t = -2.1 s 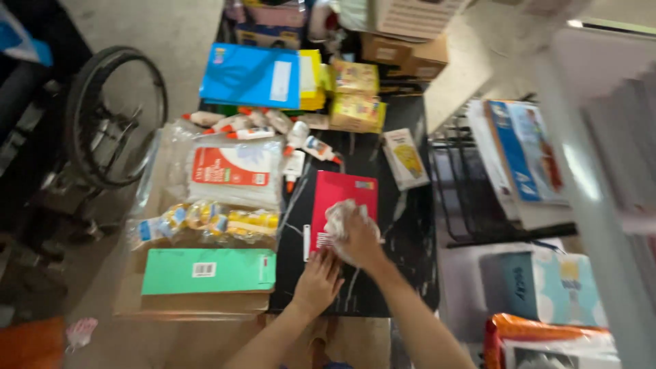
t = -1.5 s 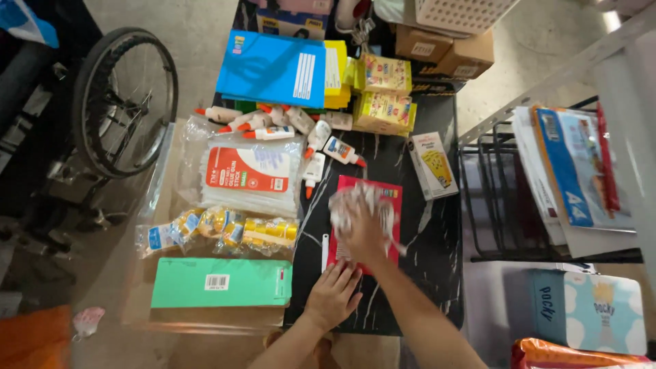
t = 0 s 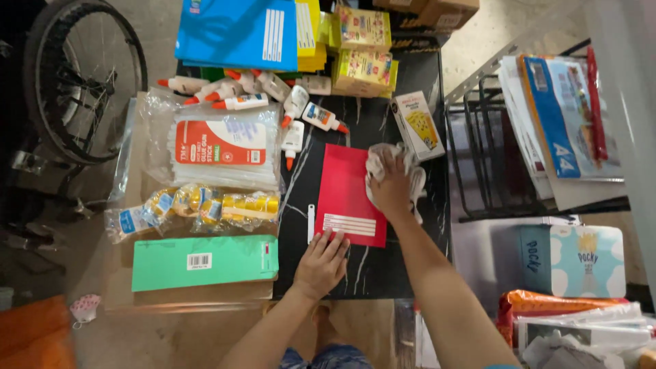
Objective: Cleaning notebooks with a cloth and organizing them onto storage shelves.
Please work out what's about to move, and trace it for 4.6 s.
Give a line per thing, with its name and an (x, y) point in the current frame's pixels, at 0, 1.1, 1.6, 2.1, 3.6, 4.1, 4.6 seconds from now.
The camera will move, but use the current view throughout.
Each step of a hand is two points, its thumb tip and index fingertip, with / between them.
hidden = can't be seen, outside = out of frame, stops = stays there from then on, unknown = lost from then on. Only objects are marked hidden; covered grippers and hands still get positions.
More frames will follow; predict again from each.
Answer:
white striped cloth: (395, 172) (367, 170) (389, 240) (434, 170) (360, 192) (380, 231) (628, 269)
red notebook: (354, 196) (355, 195) (357, 197) (390, 221) (359, 209) (366, 211) outside
left hand: (344, 260)/(346, 239) (346, 261)/(346, 242) (333, 189)/(321, 176) (372, 208)/(377, 180) (332, 204)/(339, 199) (343, 202)/(351, 201) outside
right hand: (373, 179)/(379, 154) (340, 169)/(348, 149) (374, 233)/(387, 213) (416, 160)/(440, 143) (337, 198)/(345, 172) (356, 224)/(376, 213) outside

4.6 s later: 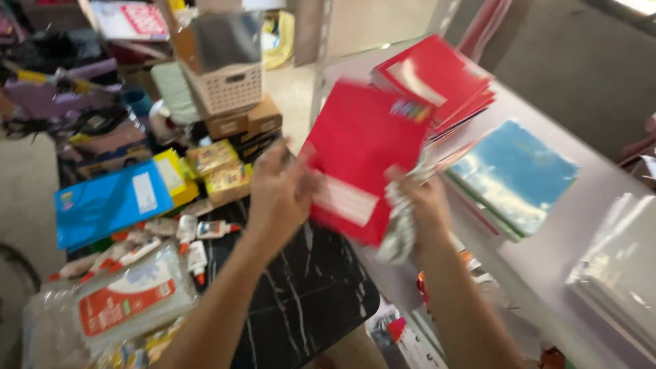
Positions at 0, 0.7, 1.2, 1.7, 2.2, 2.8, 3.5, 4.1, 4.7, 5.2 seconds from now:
white striped cloth: (401, 220) (475, 128) (392, 126) (303, 262) (302, 260) (305, 264) (258, 239) (334, 286) (271, 271) (274, 269)
red notebook: (364, 159) (454, 64) (346, 112) stops
blue notebooks: (113, 203) (113, 203) (113, 203) (113, 203) (109, 197) (113, 204) (175, 227) (268, 268) (271, 272) (272, 272)
left hand: (322, 170)/(315, 158) (391, 70)/(388, 64) (356, 139)/(343, 122) (261, 262)/(258, 259) (148, 203)/(158, 206) (149, 202)/(156, 209) (191, 276)/(201, 266) (270, 300)/(265, 291) (274, 309)/(245, 292) (268, 310)/(244, 293)
right hand: (396, 173)/(396, 170) (462, 102)/(488, 90) (401, 137)/(409, 124) (295, 285)/(287, 260) (292, 284)/(288, 261) (291, 281)/(286, 259) (244, 210)/(230, 219) (313, 271)/(327, 276) (256, 297)/(254, 265) (257, 289)/(251, 271)

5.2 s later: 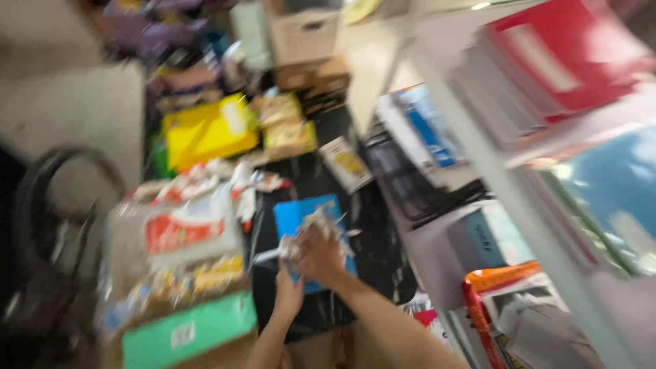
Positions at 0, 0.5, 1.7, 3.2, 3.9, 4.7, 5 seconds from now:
white striped cloth: (316, 238) (366, 234) stops
red notebook: (559, 51) (559, 51) (598, 107) outside outside outside outside
stack of red notebooks: (554, 64) (554, 64) (599, 105) outside outside outside outside
blue notebooks: (314, 241) (354, 258) stops
left hand: (303, 274)/(283, 252) (388, 100)/(379, 98) (600, 70)/(553, 76) outside outside (543, 59)/(524, 41) (613, 52)/(593, 27)
right hand: (295, 253)/(293, 234) (470, 132)/(477, 105) (655, 128)/(650, 123) outside outside outside outside

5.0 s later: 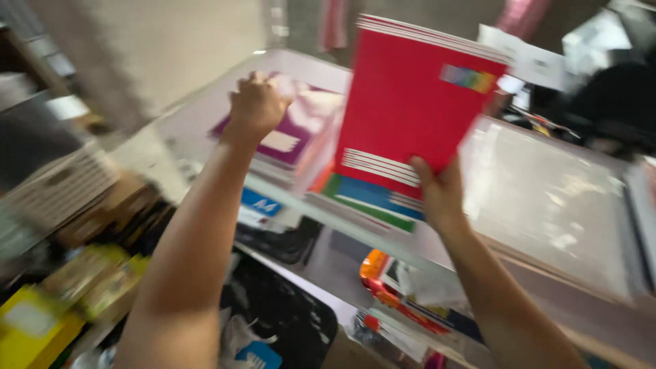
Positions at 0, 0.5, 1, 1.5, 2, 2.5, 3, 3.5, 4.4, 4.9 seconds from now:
red notebook: (415, 113) (573, 166) (580, 195) (572, 193) (545, 206) stops
stack of red notebooks: (415, 113) (557, 167) (560, 197) (554, 196) (542, 202) stops
stack of purple notebooks: (279, 125) (279, 125) (279, 125) (279, 125) (279, 125) (271, 127) (281, 138) (279, 134) (269, 102) (392, 96)
left hand: (294, 98)/(273, 86) (514, 149)/(505, 151) (517, 178)/(500, 187) (502, 166)/(487, 165) (515, 155)/(498, 137) (239, 112)/(223, 112) (244, 128)/(248, 126) (271, 113)/(245, 121) (261, 98)/(259, 87) (354, 126)/(338, 76)
right hand: (419, 159)/(436, 138) (597, 175)/(584, 186) (599, 218)/(606, 200) (587, 213)/(613, 191) (569, 202)/(585, 184) (326, 135)/(322, 137) (328, 142)/(330, 142) (324, 143)/(323, 143) (322, 124)/(324, 117) (437, 137)/(440, 98)

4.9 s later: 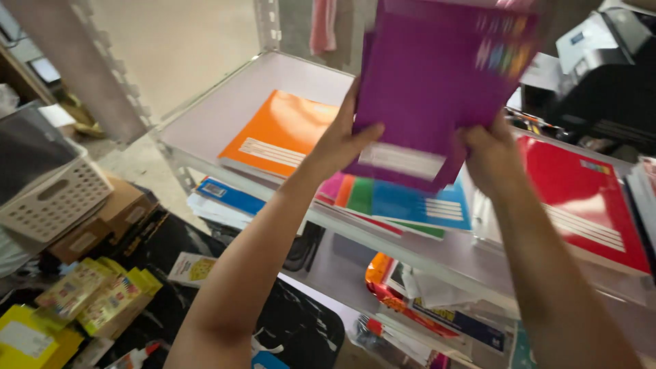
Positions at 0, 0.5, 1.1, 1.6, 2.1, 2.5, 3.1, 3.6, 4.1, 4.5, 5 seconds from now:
stack of purple notebooks: (436, 94) (441, 124) (611, 148) (602, 176) (594, 174) (593, 175) (593, 190) stops
stack of orange notebooks: (282, 135) (282, 135) (282, 135) (282, 135) (282, 135) (282, 135) (282, 135) (282, 135) (299, 143) (308, 149) (288, 142)
multicolored notebook stack with glossy blue cover: (405, 202) (405, 202) (405, 202) (405, 202) (405, 202) (405, 202) (405, 202) (396, 186) (393, 181) stops
left hand: (380, 125)/(363, 77) (389, 132)/(379, 105) (551, 118)/(543, 133) (557, 150)/(525, 154) (544, 134)/(553, 151) (547, 136)/(539, 142) (533, 130)/(544, 144) (271, 128)/(250, 123) (289, 141)/(263, 140) (295, 143)/(275, 145) (320, 129)/(320, 132)
right hand: (463, 134)/(465, 96) (453, 151)/(467, 128) (648, 128)/(649, 134) (619, 163)/(621, 162) (618, 167)/(655, 158) (622, 169)/(648, 154) (613, 171)/(632, 159) (427, 184)/(439, 159) (411, 194)/(428, 173) (421, 180)/(441, 155) (442, 179)/(437, 184)

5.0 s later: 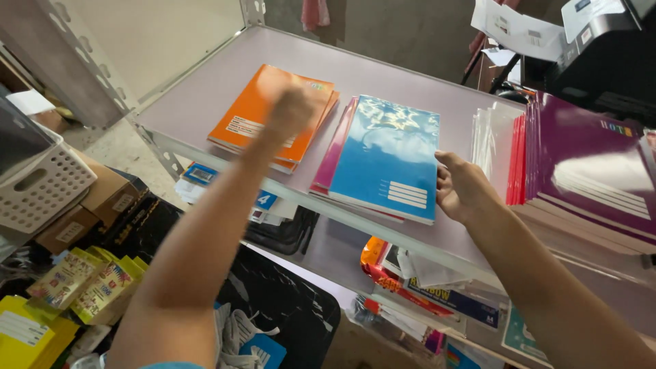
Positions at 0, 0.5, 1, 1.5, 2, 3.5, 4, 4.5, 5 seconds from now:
stack of red notebooks: (518, 162) (518, 162) (518, 162) (518, 162) (518, 162) (518, 162) (519, 158) (516, 149) (517, 145)
stack of purple notebooks: (592, 166) (592, 166) (592, 166) (592, 166) (592, 166) (592, 166) (591, 163) (588, 137) (583, 133)
multicolored notebook stack with glossy blue cover: (384, 159) (385, 160) (432, 125) (436, 121) (434, 117) (387, 127) stops
stack of clear plastic covers: (497, 159) (497, 159) (497, 159) (497, 159) (497, 159) (497, 159) (539, 233) (538, 210) (540, 202)
left hand: (311, 103)/(310, 106) (364, 127)/(358, 132) (389, 141)/(377, 95) (388, 140)/(375, 107) (393, 146)/(372, 123) (443, 109)/(422, 87) (492, 251)/(507, 185) (495, 220)/(493, 164) (514, 211)/(495, 146)
right hand: (437, 154)/(432, 160) (427, 157)/(427, 164) (444, 148)/(476, 118) (432, 156)/(469, 130) (431, 155)/(465, 132) (525, 161)/(542, 112) outside outside (629, 269)/outside

